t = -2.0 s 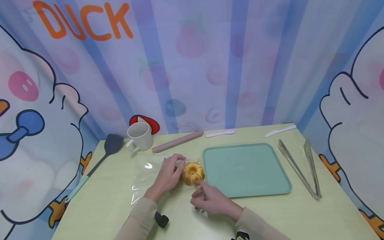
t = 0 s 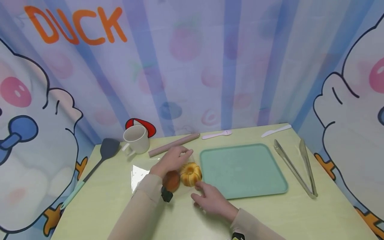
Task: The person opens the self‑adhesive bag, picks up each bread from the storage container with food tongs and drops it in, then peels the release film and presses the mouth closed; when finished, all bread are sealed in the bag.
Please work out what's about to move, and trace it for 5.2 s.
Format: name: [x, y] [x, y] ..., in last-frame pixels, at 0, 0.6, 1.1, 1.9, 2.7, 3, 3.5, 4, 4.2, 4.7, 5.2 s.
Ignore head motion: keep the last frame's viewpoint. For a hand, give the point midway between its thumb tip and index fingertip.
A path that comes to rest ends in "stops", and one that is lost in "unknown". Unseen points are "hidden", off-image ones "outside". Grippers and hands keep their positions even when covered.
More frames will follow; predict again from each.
clear self-adhesive plastic bag: [168, 177] [175, 176] [183, 176] [183, 164] [180, 158] [179, 159] [179, 159] [177, 164] [178, 171] [180, 174] [180, 174]
yellow fluted ring bread: [191, 175] [191, 161] [190, 155] [182, 154] [179, 157] [177, 159] [177, 162] [172, 165] [174, 168] [176, 173] [177, 173]
round brown bun: [172, 180] [175, 179] [186, 177] [186, 169] [188, 169] [187, 170] [189, 171] [178, 181] [180, 191] [184, 190] [184, 192]
left hand: [191, 151] [179, 146] [172, 144] [163, 142] [159, 143] [160, 143] [160, 146] [153, 143] [155, 145] [156, 150] [155, 149]
right hand: [193, 183] [198, 169] [203, 154] [199, 144] [194, 139] [194, 137] [194, 137] [199, 133] [198, 137] [199, 139] [192, 142]

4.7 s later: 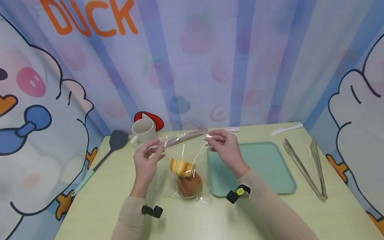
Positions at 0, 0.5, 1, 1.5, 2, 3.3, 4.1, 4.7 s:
left hand: [164, 143] [162, 143] [178, 143] [190, 141] [190, 137] [195, 136] [186, 133] [197, 137]
right hand: [206, 134] [200, 137] [197, 139] stops

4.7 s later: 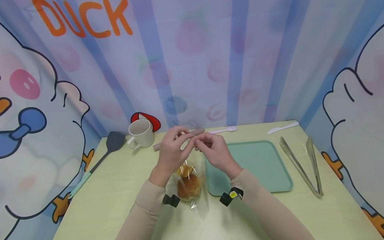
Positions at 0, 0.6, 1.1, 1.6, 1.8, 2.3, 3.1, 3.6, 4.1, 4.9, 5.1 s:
clear self-adhesive plastic bag: [189, 172] [188, 169] [187, 168] [188, 168] [188, 168] [189, 165] [188, 163] [189, 164] [190, 165] stops
yellow fluted ring bread: [184, 170] [181, 169] [180, 167] [181, 166] [182, 166] [185, 164] [184, 166] [184, 164] [185, 165] [191, 164] [189, 164]
round brown bun: [189, 186] [189, 186] [190, 185] [191, 185] [191, 184] [194, 183] [194, 181] [195, 180] [196, 180] [200, 182] [199, 182]
thin clear release film strip: hidden hidden hidden hidden hidden [171, 138] [148, 136] [151, 145] [149, 154] [126, 159] [126, 176]
left hand: [193, 137] [183, 132] [173, 135] [173, 136] [177, 140] [172, 142] [139, 129] [151, 142] [153, 152] [130, 150] [128, 150]
right hand: [194, 140] [196, 139] [199, 136] [199, 136] [199, 136] [201, 135] [206, 131] [206, 131] [206, 132] stops

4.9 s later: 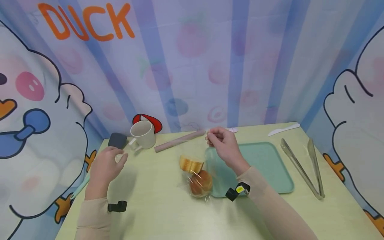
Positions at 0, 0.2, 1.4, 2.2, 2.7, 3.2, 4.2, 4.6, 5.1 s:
clear self-adhesive plastic bag: [196, 166] [194, 167] [192, 168] [189, 165] [186, 163] [184, 163] [187, 161] [187, 161] [184, 159]
yellow fluted ring bread: [191, 165] [190, 165] [188, 166] [186, 169] [181, 164] [180, 166] [183, 165] [184, 165] [180, 162]
round brown bun: [200, 183] [200, 183] [198, 183] [199, 181] [190, 178] [189, 179] [196, 174] [197, 174] [191, 173]
thin clear release film strip: [128, 159] [125, 178] stops
left hand: [131, 151] [130, 151] [170, 143] [166, 148] [159, 145] [156, 140] [163, 151] [166, 153] [159, 150]
right hand: [206, 133] [204, 134] [198, 137] [206, 133] [208, 134] [207, 133] stops

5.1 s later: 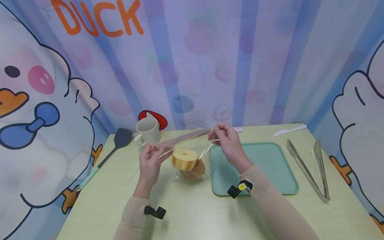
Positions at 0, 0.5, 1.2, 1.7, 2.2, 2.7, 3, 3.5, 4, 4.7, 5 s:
clear self-adhesive plastic bag: [188, 156] [187, 157] [189, 156] [189, 159] [188, 160] [188, 161] [188, 163] [189, 165] [189, 159] [190, 156] [188, 155]
round brown bun: [195, 170] [193, 171] [196, 168] [193, 174] [190, 174] [190, 175] [190, 176] [192, 180] [196, 169] [195, 166] [192, 167]
left hand: [164, 147] [164, 144] [168, 143] [165, 140] [165, 140] [164, 140] [165, 142] [165, 144] [164, 144] [166, 140] [167, 137]
right hand: [212, 129] [204, 139] [207, 139] [210, 136] [210, 137] [210, 137] [211, 138] [215, 141] [210, 141] [210, 133] [208, 133]

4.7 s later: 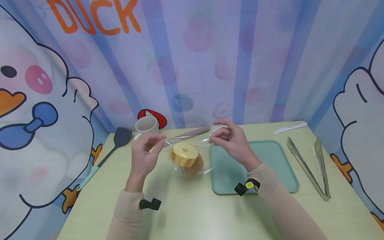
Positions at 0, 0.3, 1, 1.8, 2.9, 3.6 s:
clear self-adhesive plastic bag: [189, 155] [188, 154] [184, 167] [182, 170] [189, 167] [189, 168]
yellow fluted ring bread: [185, 155] [183, 155] [184, 167] [180, 168] [183, 162] [184, 160]
round brown bun: [194, 165] [191, 166] [184, 186] [182, 189] [189, 182] [189, 184]
left hand: [165, 139] [166, 136] [175, 139] stops
right hand: [210, 131] [208, 132] [190, 136] [194, 146] [205, 139] [206, 139]

